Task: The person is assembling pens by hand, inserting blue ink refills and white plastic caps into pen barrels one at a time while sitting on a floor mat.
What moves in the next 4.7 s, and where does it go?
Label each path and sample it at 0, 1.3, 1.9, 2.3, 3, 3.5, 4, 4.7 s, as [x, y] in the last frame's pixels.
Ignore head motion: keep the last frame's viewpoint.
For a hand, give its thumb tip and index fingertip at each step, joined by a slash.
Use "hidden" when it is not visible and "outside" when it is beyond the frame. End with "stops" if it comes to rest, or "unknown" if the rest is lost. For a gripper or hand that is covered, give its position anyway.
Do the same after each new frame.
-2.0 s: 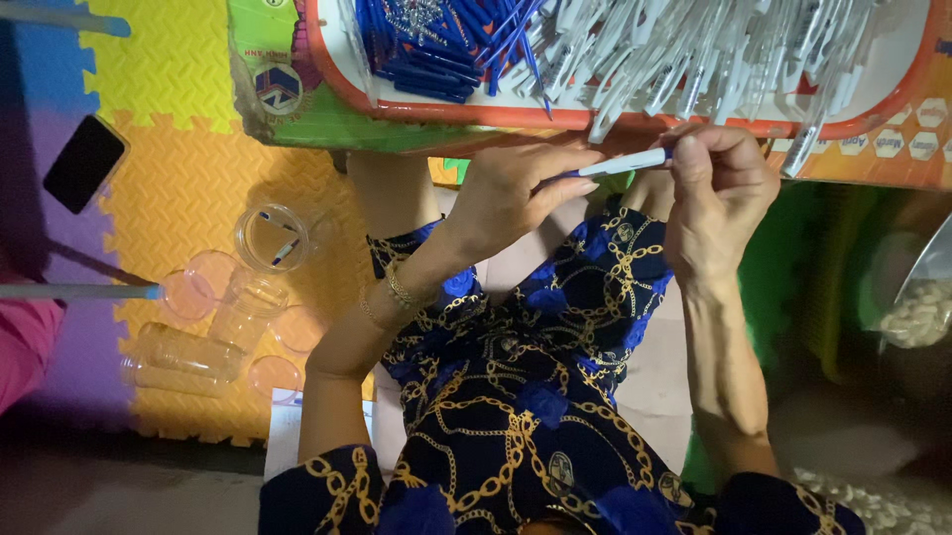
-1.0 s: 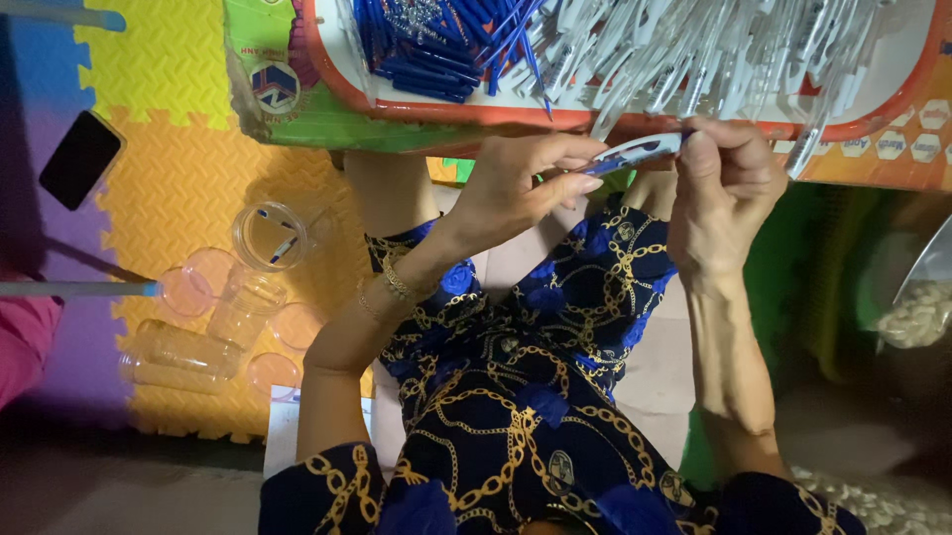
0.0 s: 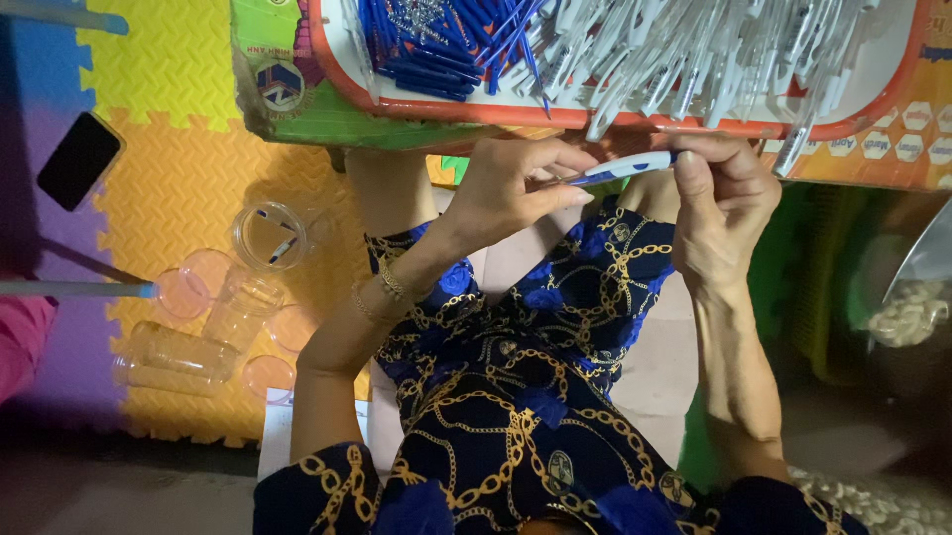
blue plastic pen plunger: [674, 156] [671, 164] [686, 158] [701, 157] [727, 154] [706, 161] [697, 164] [663, 174]
left hand: [588, 194]/[594, 167] [593, 199]/[599, 171] [598, 208]/[618, 187] [612, 205]/[626, 176] [593, 209]/[631, 169] [588, 205]/[626, 170] [588, 209]/[620, 171] [583, 207]/[619, 174]
right hand: [685, 154]/[675, 144] [678, 158]/[677, 161] [703, 156]/[685, 146] [693, 163]/[687, 143] [802, 124]/[787, 139] [773, 138]/[762, 153] [755, 135]/[748, 161] [677, 161]/[693, 162]

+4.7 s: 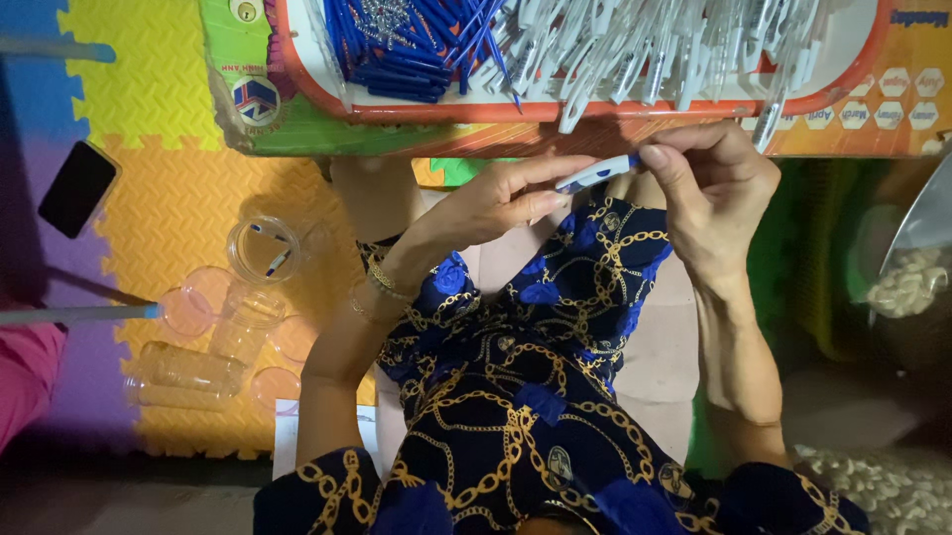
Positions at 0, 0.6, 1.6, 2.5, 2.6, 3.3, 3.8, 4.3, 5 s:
clear pen barrel with white clip: [574, 180] [575, 178] [572, 185] [577, 185] [575, 183] [632, 158] [670, 148] [638, 190] [603, 173]
blue plastic pen plunger: [635, 159] [636, 156] hidden [644, 171] [644, 166] [701, 138] [739, 115] [716, 143] hidden
left hand: [560, 197]/[594, 162] [564, 194]/[579, 158] [559, 202]/[577, 171] [562, 204]/[582, 173] [560, 202]/[577, 171] [629, 169]/[670, 121] [659, 164]/[711, 106] [633, 210]/[685, 152] [591, 198]/[607, 158]
right hand: [648, 145]/[664, 145] [649, 158]/[643, 159] [635, 170]/[627, 157] [671, 159]/[682, 163] [664, 161]/[667, 161] [717, 125]/[711, 120] [773, 100]/[774, 83] [757, 131]/[762, 118] [662, 169]/[672, 136]

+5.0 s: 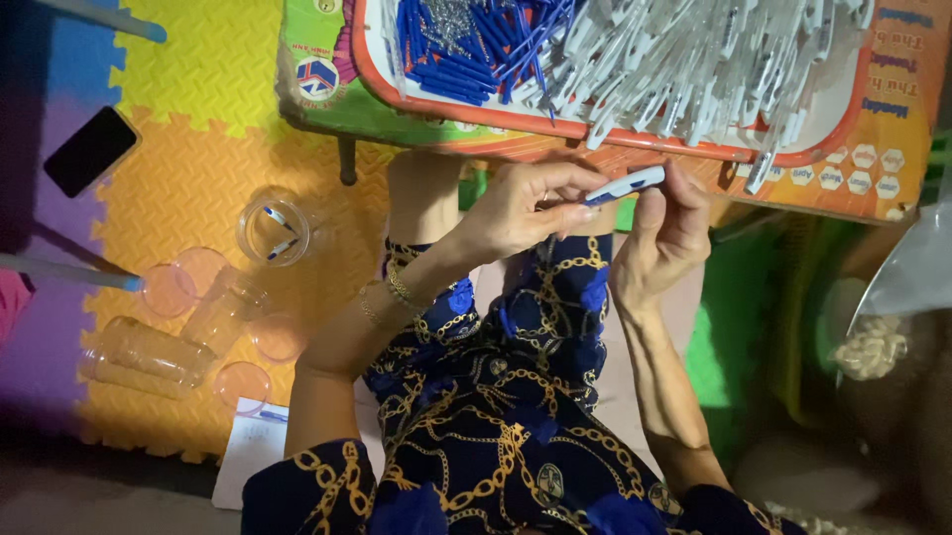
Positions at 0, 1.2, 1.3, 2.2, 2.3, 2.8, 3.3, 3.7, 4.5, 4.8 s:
clear pen barrel with white clip: [605, 192] [607, 147] [608, 140] [627, 113] [627, 115] [597, 116] [572, 114] [589, 121] [577, 121] [580, 126]
left hand: [592, 213]/[610, 179] [597, 162]/[612, 136] [598, 155]/[618, 131] [614, 132]/[627, 105] [610, 134]/[630, 107] [579, 138]/[594, 103] [558, 137]/[566, 99] [576, 136]/[586, 101] [559, 134]/[579, 108] [563, 139]/[581, 115]
right hand: [657, 193]/[668, 169] [682, 126]/[688, 121] [680, 128]/[677, 119] [707, 77]/[700, 103] [716, 89]/[699, 105] [666, 92]/[665, 104] [636, 91]/[641, 91] [656, 109]/[652, 100] [743, 96]/[736, 112] [749, 92]/[738, 112]

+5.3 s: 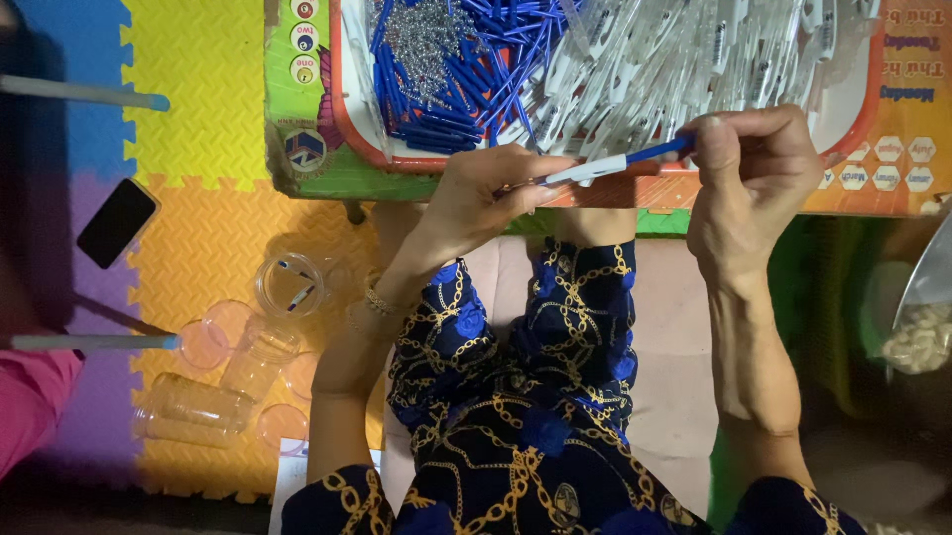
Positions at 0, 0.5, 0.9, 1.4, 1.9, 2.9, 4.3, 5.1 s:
clear pen barrel with white clip: [567, 175] [576, 179] [571, 178] [562, 180] [573, 177] [574, 179] [508, 223] [230, 261]
blue plastic pen plunger: [659, 150] [643, 162] [642, 162] [641, 163] [639, 163] [651, 167] [565, 216] [211, 247]
left hand: [546, 183]/[572, 162] [558, 191]/[578, 165] [554, 192]/[572, 167] [554, 195]/[567, 167] [558, 192]/[572, 164] [558, 188]/[586, 168] [509, 233]/[523, 209] [252, 263]/[242, 256]
right hand: [711, 120]/[716, 133] [660, 145]/[679, 151] [645, 149]/[657, 159] [627, 164]/[628, 164] [660, 146]/[657, 157] [681, 156]/[679, 167] [628, 199]/[619, 174] [574, 143]/[577, 135]

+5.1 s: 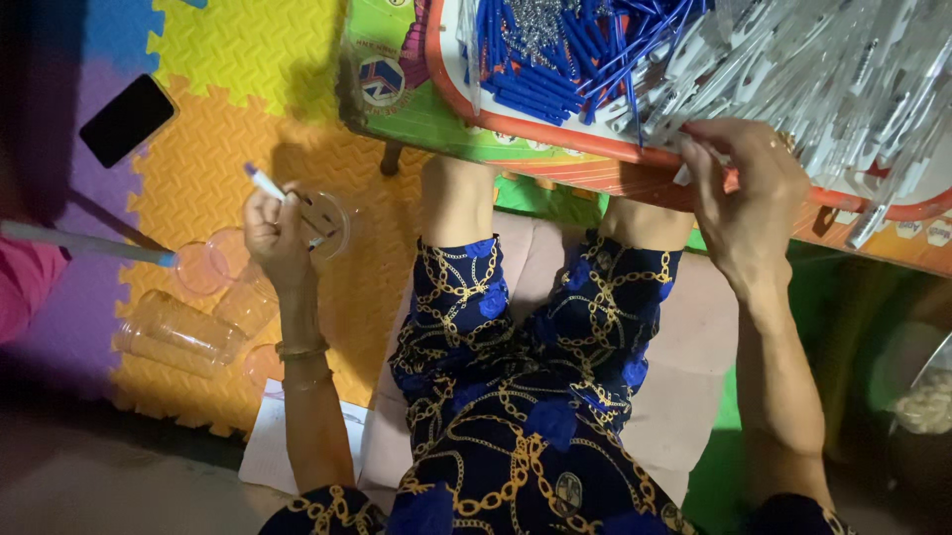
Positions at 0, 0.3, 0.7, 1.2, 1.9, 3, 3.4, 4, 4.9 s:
clear pen barrel with white clip: [272, 189] [289, 220] [300, 213] [315, 204] stops
thin blue ink refill: hidden hidden hidden hidden [483, 62] [488, 122] [575, 103] [581, 118] [567, 124]
small metal spring: hidden hidden hidden hidden hidden [602, 67] [615, 94] [614, 107] [609, 141]
left hand: [289, 196]/[279, 186] [297, 217]/[288, 212] [298, 195]/[289, 183] [582, 114]/[585, 77] [414, 55]/[415, 40] [508, 63]/[509, 32] [553, 107]/[573, 98] [570, 116]/[581, 108] [525, 125]/[447, 42]
right hand: [686, 139]/[690, 131] [631, 74]/[634, 64] [654, 82]/[634, 57] [588, 64]/[602, 76] [560, 54]/[578, 64] [624, 71]/[618, 64] [639, 89]/[633, 94] [638, 104]/[633, 102] [612, 146]/[608, 146]

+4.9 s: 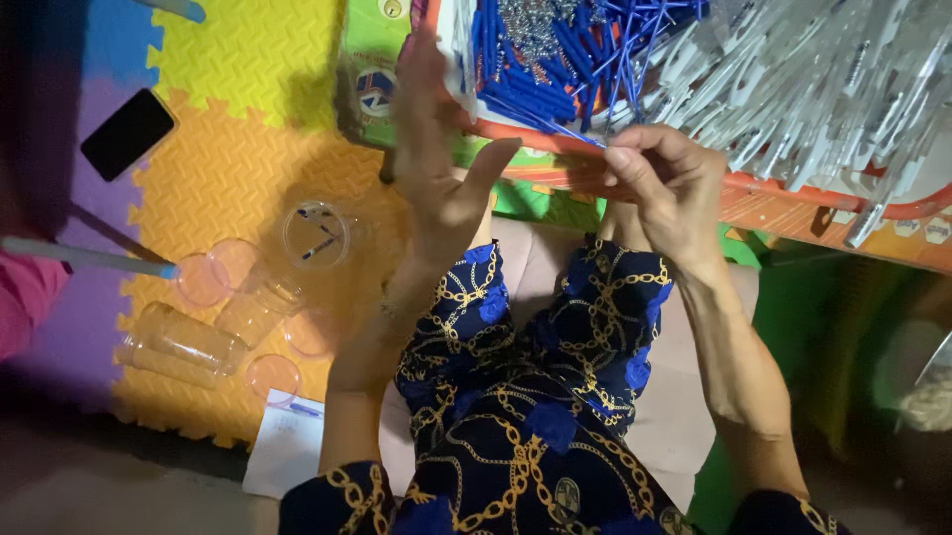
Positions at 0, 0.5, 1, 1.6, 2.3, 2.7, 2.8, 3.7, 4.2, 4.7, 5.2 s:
thin blue ink refill: [562, 129] [693, 81] [880, 42] outside [902, 32] [833, 66] [744, 104] hidden hidden hidden hidden
small metal spring: [605, 146] [696, 124] [798, 99] hidden hidden hidden hidden hidden hidden hidden hidden
clear pen barrel with white clip: hidden hidden hidden [727, 84] [693, 117] [693, 124] [692, 128] [454, 184] [497, 163] [531, 120] [622, 135]
blue plastic pen plunger: hidden hidden hidden hidden hidden hidden hidden hidden [568, 87] [583, 154] [666, 143]
right hand: [608, 150]/[604, 151] [660, 138]/[658, 134] [783, 106]/[786, 107] [872, 25]/[923, 23] [789, 76]/[830, 63] [756, 116]/[770, 74] [781, 136]/[785, 55] [559, 101]/[559, 79] [587, 90]/[586, 77] [585, 163]/[583, 152] [656, 171]/[661, 147]

